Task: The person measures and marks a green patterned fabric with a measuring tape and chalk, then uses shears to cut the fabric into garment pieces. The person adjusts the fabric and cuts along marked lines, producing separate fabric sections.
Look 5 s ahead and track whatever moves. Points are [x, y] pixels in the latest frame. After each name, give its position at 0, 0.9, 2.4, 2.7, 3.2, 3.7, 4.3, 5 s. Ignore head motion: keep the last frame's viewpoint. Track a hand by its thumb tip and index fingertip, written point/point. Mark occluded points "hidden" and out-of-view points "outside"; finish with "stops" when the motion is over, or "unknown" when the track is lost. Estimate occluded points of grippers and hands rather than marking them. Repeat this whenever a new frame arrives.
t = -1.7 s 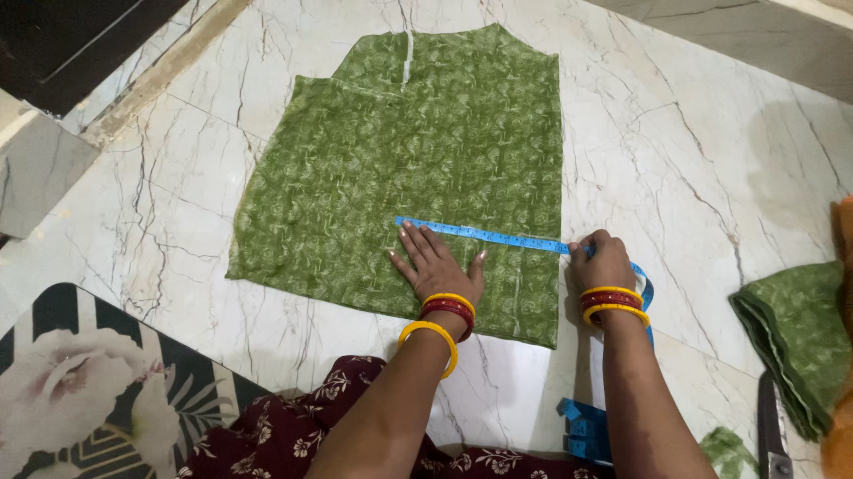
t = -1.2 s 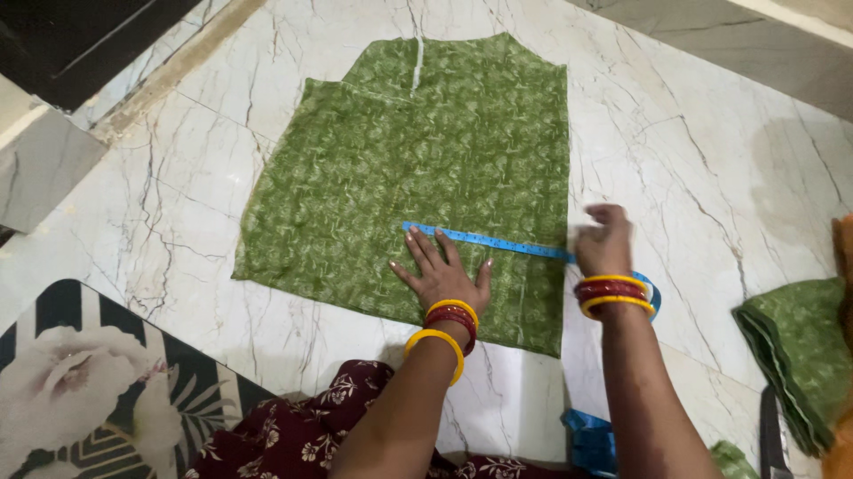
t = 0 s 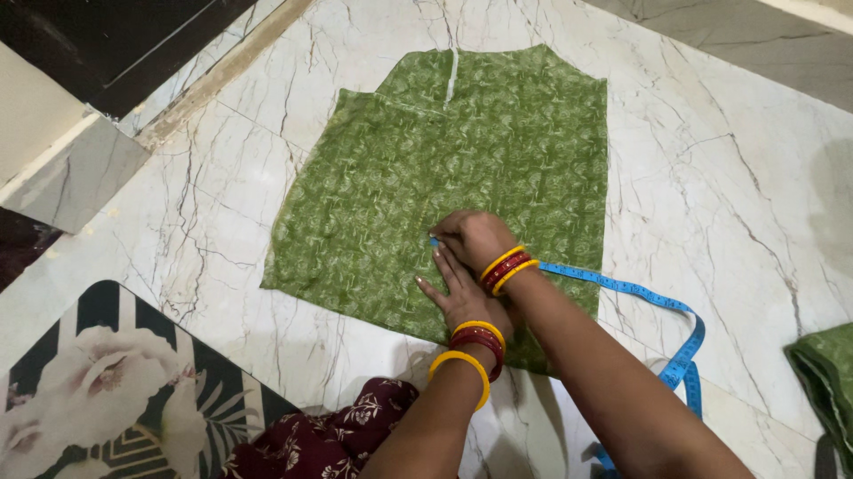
blue measuring tape: [637, 290] [642, 297] [635, 294] [683, 313] [717, 334] [682, 318] [746, 351] [769, 330]
white chalk stick: [433, 236] [464, 218] [435, 234] [473, 243] [538, 259] [559, 257] [584, 254] [639, 291]
left hand: [504, 298]/[462, 246] [519, 297]/[464, 248] [426, 230]/[410, 230] [426, 230]/[410, 231] [426, 230]/[408, 229] [421, 228]/[405, 230] [415, 220]/[406, 224] [470, 318]/[451, 275]
right hand: [443, 241]/[436, 231] [469, 224]/[459, 212] [442, 236]/[440, 232] [487, 252]/[485, 250] [544, 266]/[538, 252] [441, 234]/[439, 231] [594, 263]/[586, 249] [638, 307]/[643, 283]

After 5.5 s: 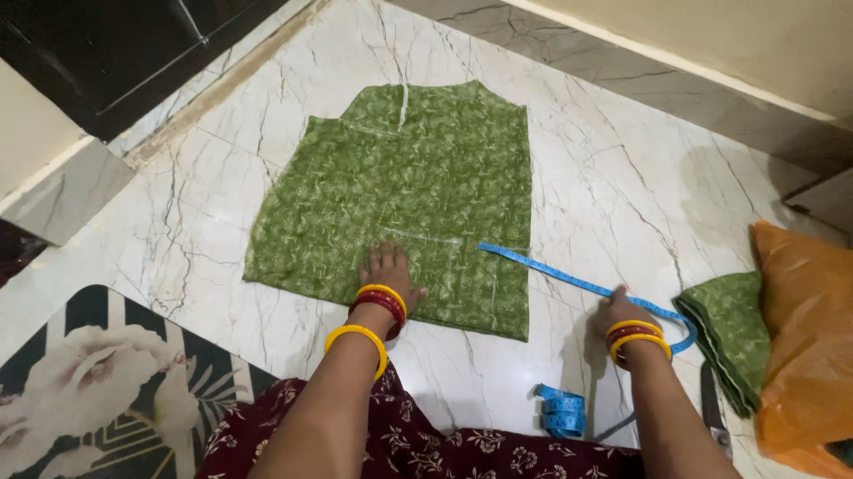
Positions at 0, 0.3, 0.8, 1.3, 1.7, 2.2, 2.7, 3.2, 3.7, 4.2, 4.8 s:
blue measuring tape: [640, 302] [647, 314] [649, 320] [663, 324] stops
white chalk stick: hidden hidden hidden hidden [449, 272] [441, 285] [439, 264] [419, 230] [416, 231] [426, 240] hidden
left hand: [423, 291]/[397, 242] [435, 301]/[409, 247] [441, 299]/[409, 255] [467, 299]/[415, 256] [458, 311]/[418, 262] [460, 318]/[421, 260] [461, 318]/[422, 262] [464, 321]/[422, 263] [440, 278]/[395, 222] [435, 294]/[402, 227] [445, 289]/[413, 229]
right hand: [605, 300]/[625, 288] [598, 296]/[622, 291] [649, 329]/[666, 342] [503, 272]/[501, 271] [455, 281]/[452, 274] [451, 291]/[446, 286] [447, 268]/[443, 262] [428, 238]/[423, 230] [426, 241]/[424, 235] [436, 251]/[436, 247] [530, 276]/[517, 255]

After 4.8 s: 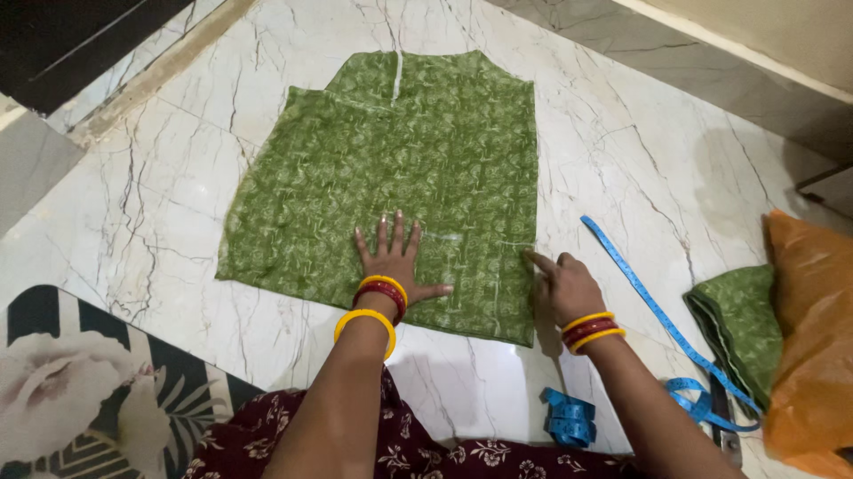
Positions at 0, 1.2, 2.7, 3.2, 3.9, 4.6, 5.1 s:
large tailoring shears: [725, 426] [725, 426] hidden [819, 387] [466, 377] [477, 454] [458, 388]
left hand: [451, 292]/[416, 222] [439, 292]/[411, 235] [483, 360]/[465, 348] [568, 364]/[552, 361] [451, 309]/[456, 318] [398, 284]/[404, 304] [438, 293]/[434, 313]
right hand: [545, 279]/[531, 254] [684, 339]/[690, 320] [749, 406]/[768, 405] [805, 431]/[808, 418] [507, 447]/[511, 435] [506, 446]/outside [486, 395]/[446, 442]

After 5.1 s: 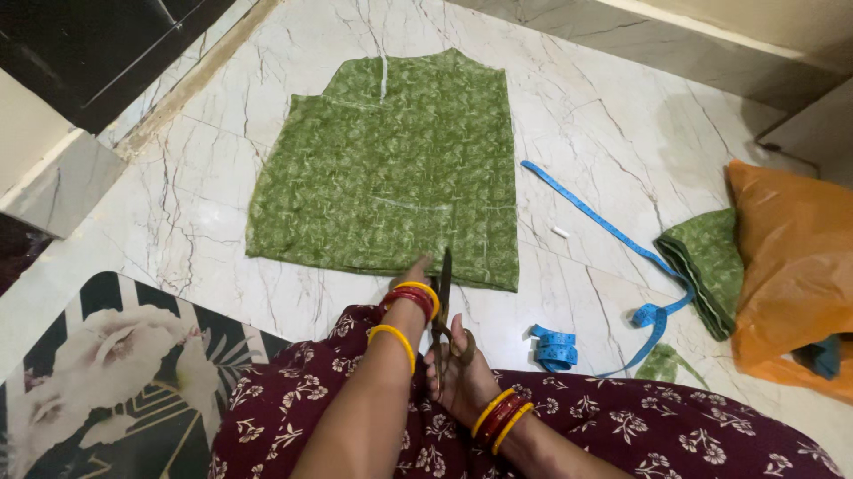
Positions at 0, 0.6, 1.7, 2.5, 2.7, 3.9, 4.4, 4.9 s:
large tailoring shears: [443, 319] [446, 303] [442, 313] [446, 275] [446, 278] [445, 250] [459, 240] [449, 221]
left hand: [428, 256]/[427, 277] [430, 263]/[431, 277] [428, 270]/[430, 282] [421, 269]/[429, 281] [419, 269]/[424, 283] [414, 270]/[414, 280] [411, 270]/[411, 280] [407, 274]/[406, 282]
right hand: [463, 317]/[433, 361] [458, 306]/[433, 345] [443, 312]/[439, 349] [452, 282]/[453, 326] [451, 287]/[455, 328] [454, 255]/[468, 290] [468, 255]/[495, 275] [471, 216]/[485, 252]

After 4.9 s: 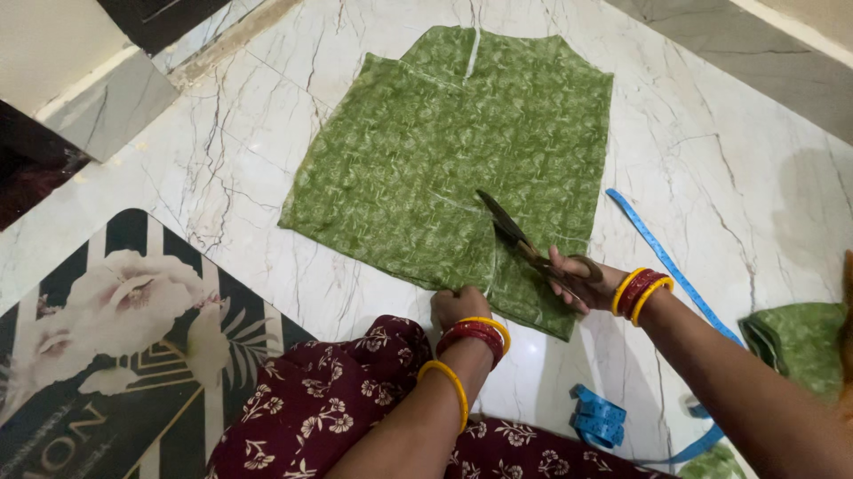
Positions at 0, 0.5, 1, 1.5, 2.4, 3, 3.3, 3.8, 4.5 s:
large tailoring shears: [532, 251] [518, 235] [533, 224] [510, 211] [491, 201] [491, 212] [497, 234] [453, 283] [415, 211]
left hand: [464, 292]/[460, 298] [459, 291]/[453, 296] [459, 292]/[453, 297] [462, 296]/[456, 299] [463, 294]/[461, 297] [468, 264]/[486, 266] [410, 200]/[430, 192] [415, 176]/[419, 181] [421, 224]/[402, 233]
right hand: [557, 250]/[561, 291] [537, 242]/[556, 273] [552, 248]/[585, 244] [524, 223]/[560, 230] [501, 221]/[535, 218] [496, 230]/[540, 233] [507, 247]/[539, 274] [477, 270]/[460, 315] [422, 226]/[387, 235]

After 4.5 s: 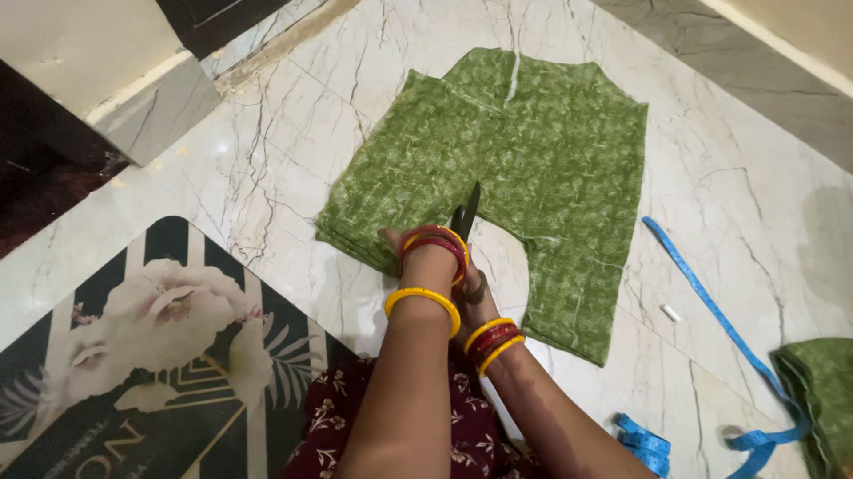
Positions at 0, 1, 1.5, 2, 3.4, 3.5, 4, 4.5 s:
green patterned fabric panel: [507, 184] [498, 183] [503, 186] [503, 188] [507, 174] [507, 173] [511, 170] [528, 173]
large tailoring shears: [464, 233] [457, 207] [463, 202] [474, 182] [486, 145] [485, 145] [483, 176] [501, 340]
left hand: [461, 246]/[438, 253] [457, 239]/[436, 245] [455, 240]/[436, 246] [448, 249]/[431, 252] [442, 258]/[431, 266] [441, 258]/[431, 267] [437, 224]/[430, 223] [402, 151]/[372, 148]
right hand: [471, 248]/[432, 255] [469, 211]/[416, 228] [472, 201]/[424, 228] [483, 178]/[462, 206] [485, 133]/[480, 174] [483, 137]/[480, 177] [496, 162]/[469, 191] [505, 380]/[532, 385]

